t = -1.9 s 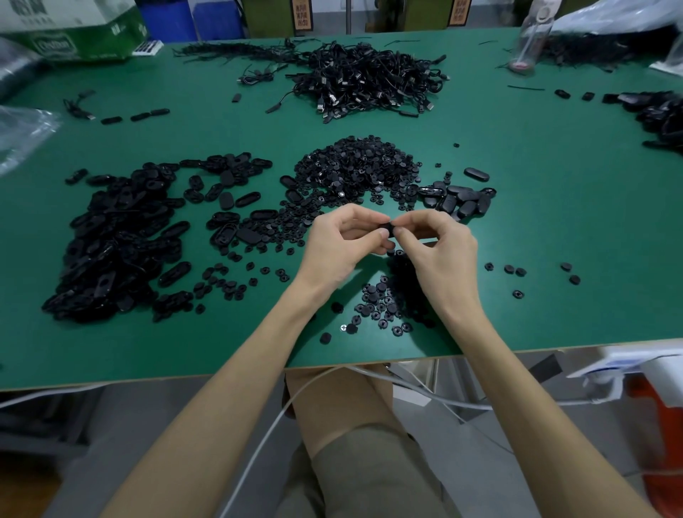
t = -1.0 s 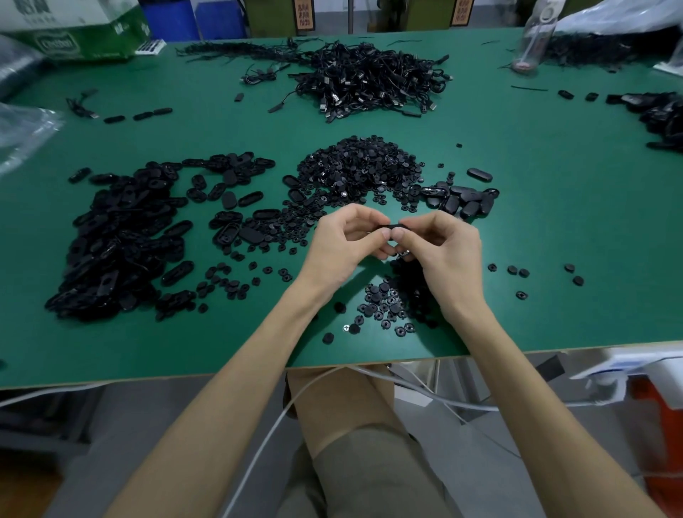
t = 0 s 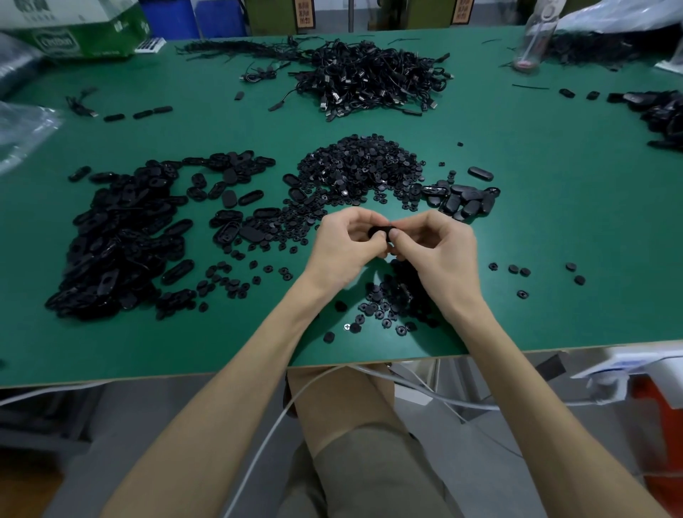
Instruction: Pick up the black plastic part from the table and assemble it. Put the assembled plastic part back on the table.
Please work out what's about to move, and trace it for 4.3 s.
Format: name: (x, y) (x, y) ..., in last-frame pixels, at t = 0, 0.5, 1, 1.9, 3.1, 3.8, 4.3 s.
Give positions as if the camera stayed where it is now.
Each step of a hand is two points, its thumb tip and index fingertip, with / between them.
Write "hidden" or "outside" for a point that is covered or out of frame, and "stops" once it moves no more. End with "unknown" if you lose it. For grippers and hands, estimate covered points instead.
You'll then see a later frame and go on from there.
black oval plastic shell: (381, 232) (388, 227) (455, 195) hidden hidden hidden hidden
left hand: (379, 237)/(382, 227) (382, 232)/(380, 222) (314, 209)/(328, 198) (284, 244)/(282, 241) (222, 203)/(222, 213) (212, 214)/(207, 209) (228, 210)/(221, 195)
right hand: (394, 234)/(392, 230) (403, 234)/(391, 219) (435, 226)/(466, 194) (421, 221)/(429, 206) (413, 229)/(408, 218) (378, 245)/(383, 246) (383, 242)/(388, 245)

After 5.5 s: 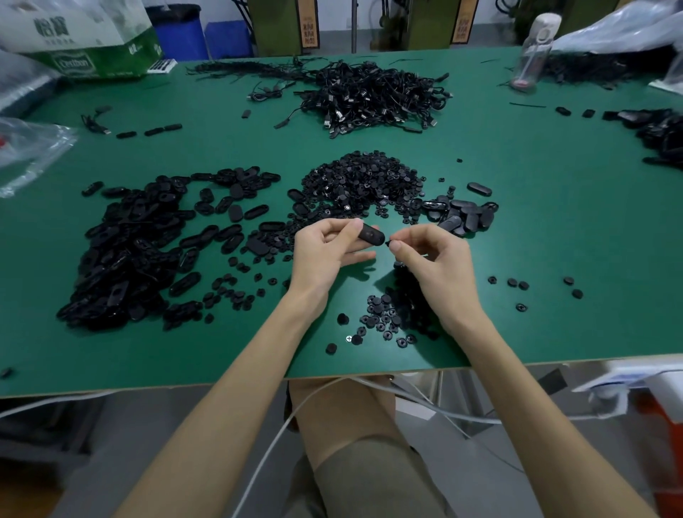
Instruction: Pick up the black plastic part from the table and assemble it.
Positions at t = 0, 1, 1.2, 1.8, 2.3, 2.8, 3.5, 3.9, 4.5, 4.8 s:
black oval plastic shell: (370, 235) (357, 234) (369, 231) (387, 239) (388, 244) (392, 241) (386, 245) (376, 248) (381, 243) (389, 235)
left hand: (357, 225)/(362, 226) (363, 231)/(361, 221) (368, 238)/(365, 225) (379, 247)/(387, 233) (384, 252)/(390, 239) (382, 248)/(390, 239) (382, 252)/(386, 242) (374, 254)/(384, 243) (374, 246)/(380, 236) (378, 238)/(378, 223)
right hand: (393, 244)/(393, 242) (393, 247)/(391, 242) (394, 245)/(393, 240) (400, 244)/(398, 241) (402, 246)/(397, 242) (392, 245)/(401, 231) (397, 249)/(391, 237) (392, 253)/(386, 242) (402, 250)/(384, 239) (408, 241)/(394, 227)

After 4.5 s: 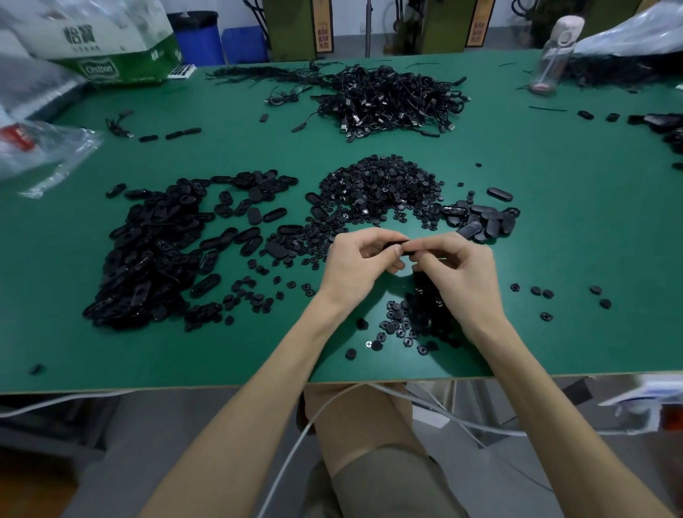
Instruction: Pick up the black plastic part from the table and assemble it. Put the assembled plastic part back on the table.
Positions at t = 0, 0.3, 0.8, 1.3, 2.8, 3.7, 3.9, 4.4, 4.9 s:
black oval plastic shell: (401, 248) (409, 240) (465, 212) hidden hidden hidden hidden hidden hidden
black oval plastic shell: hidden hidden hidden hidden (318, 181) (368, 213) (369, 215) (371, 218) (365, 209)
small black round insert: hidden hidden hidden hidden hidden (392, 201) (386, 208) stops
left hand: (394, 251)/(400, 241) (398, 243)/(398, 228) (297, 209)/(311, 195) (266, 198)/(273, 181) (320, 183)/(320, 175) (369, 221)/(374, 209) (371, 228)/(378, 212) (373, 233)/(380, 212) (359, 219)/(360, 206)
right hand: (422, 255)/(405, 244) (429, 247)/(415, 233) (442, 248)/(481, 209) (441, 246)/(460, 210) (323, 237)/(327, 229) (399, 205)/(395, 199) (391, 211)/(389, 205) (385, 218)/(385, 214) (385, 216)/(387, 211)

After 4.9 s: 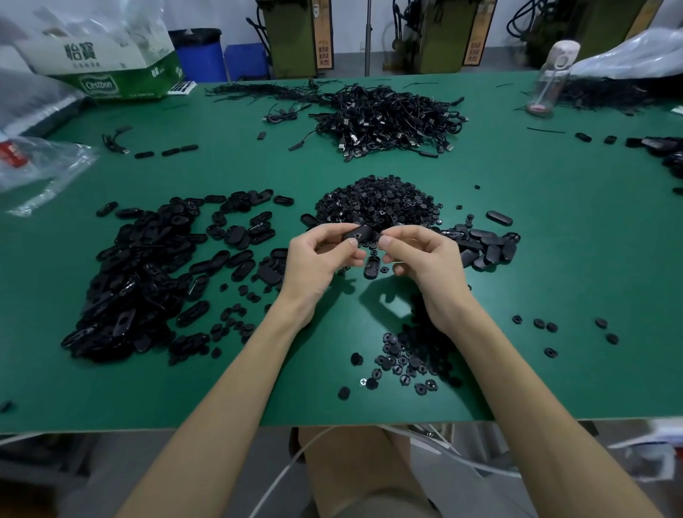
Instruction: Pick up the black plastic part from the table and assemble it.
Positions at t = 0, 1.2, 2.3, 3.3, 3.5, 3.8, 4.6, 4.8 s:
black oval plastic shell: (361, 235) (372, 238) (370, 245) (371, 248) (371, 249) (363, 253) (368, 249) (384, 238)
left hand: (354, 244)/(356, 231) (371, 247)/(368, 243) (367, 245)/(370, 245) (368, 254)/(371, 256) (369, 256)/(370, 258) (365, 260)/(370, 260) (365, 252)/(369, 249) (355, 237)/(361, 232)
right hand: (382, 243)/(383, 238) (381, 244)/(384, 241) (376, 249)/(381, 246) (379, 255)/(381, 247) (380, 255)/(380, 247) (374, 258)/(375, 253) (379, 254)/(373, 253) (392, 246)/(384, 231)

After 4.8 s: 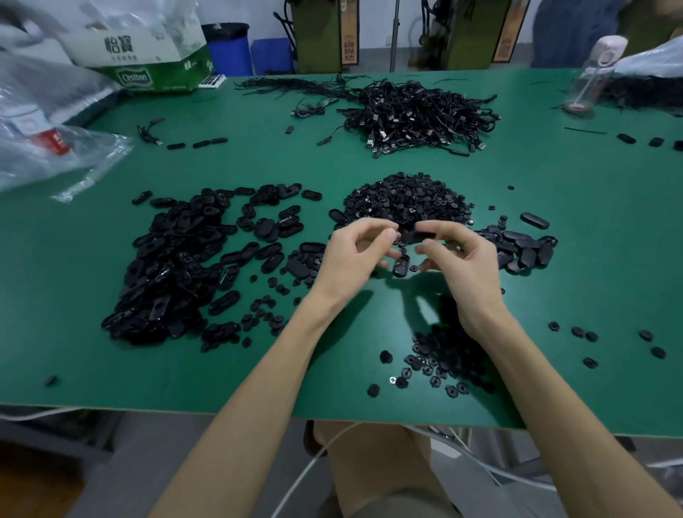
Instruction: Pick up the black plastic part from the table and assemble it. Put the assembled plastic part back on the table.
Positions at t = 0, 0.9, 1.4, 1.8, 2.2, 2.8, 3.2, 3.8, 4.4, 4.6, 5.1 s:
black oval plastic shell: hidden hidden hidden (383, 230) (373, 229) (369, 241) (371, 235) (388, 229) (388, 224) (387, 224) (392, 227)
left hand: (387, 235)/(393, 230) (238, 228)/(241, 227) (290, 215)/(284, 209) (397, 224)/(396, 235) (383, 227)/(387, 210) (370, 233)/(390, 231) (376, 242)/(388, 226) (390, 235)/(397, 223) (391, 233)/(390, 221) (387, 236)/(389, 221) (392, 229)/(387, 226)
right hand: (425, 245)/(418, 229) (469, 243)/(512, 216) (471, 246)/(501, 214) (439, 244)/(435, 207) (419, 257)/(407, 253) (429, 253)/(428, 243) (438, 255)/(428, 248) (424, 239)/(422, 228) (418, 239)/(419, 215) (416, 241)/(417, 217) (419, 239)/(424, 220)

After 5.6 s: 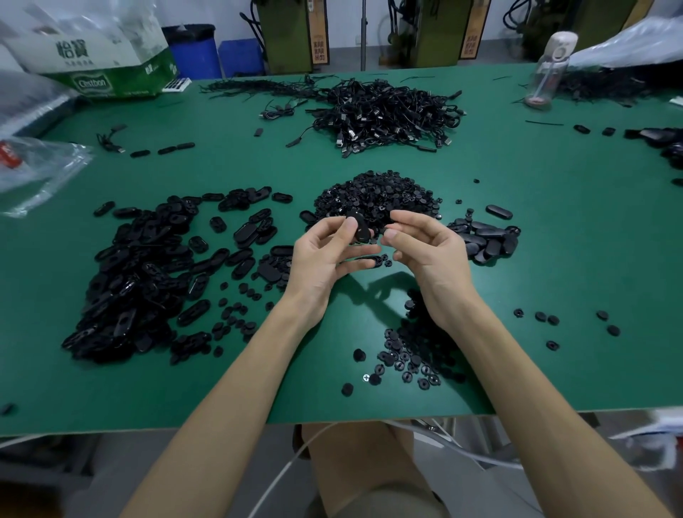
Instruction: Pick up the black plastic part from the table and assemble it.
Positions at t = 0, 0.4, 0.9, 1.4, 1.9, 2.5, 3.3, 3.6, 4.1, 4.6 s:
black oval plastic shell: (359, 226) (370, 232) (376, 235) (369, 237) (372, 238) (376, 238) (378, 239) (377, 241) (362, 234) (374, 233)
left hand: (356, 225)/(357, 230) (371, 246)/(372, 228) (370, 240)/(372, 237) (356, 228)/(364, 245) (365, 232)/(370, 243) (375, 245)/(380, 241) (371, 243)/(375, 243) (376, 248)/(378, 244) (358, 240)/(361, 241) (368, 240)/(371, 245)
right hand: (387, 236)/(391, 218) (390, 235)/(396, 219) (383, 240)/(390, 228) (381, 241)/(386, 230) (384, 242)/(387, 232) (386, 241)/(383, 237) (388, 240)/(389, 235) (390, 242)/(388, 237) (383, 252)/(368, 227) (387, 237)/(386, 220)

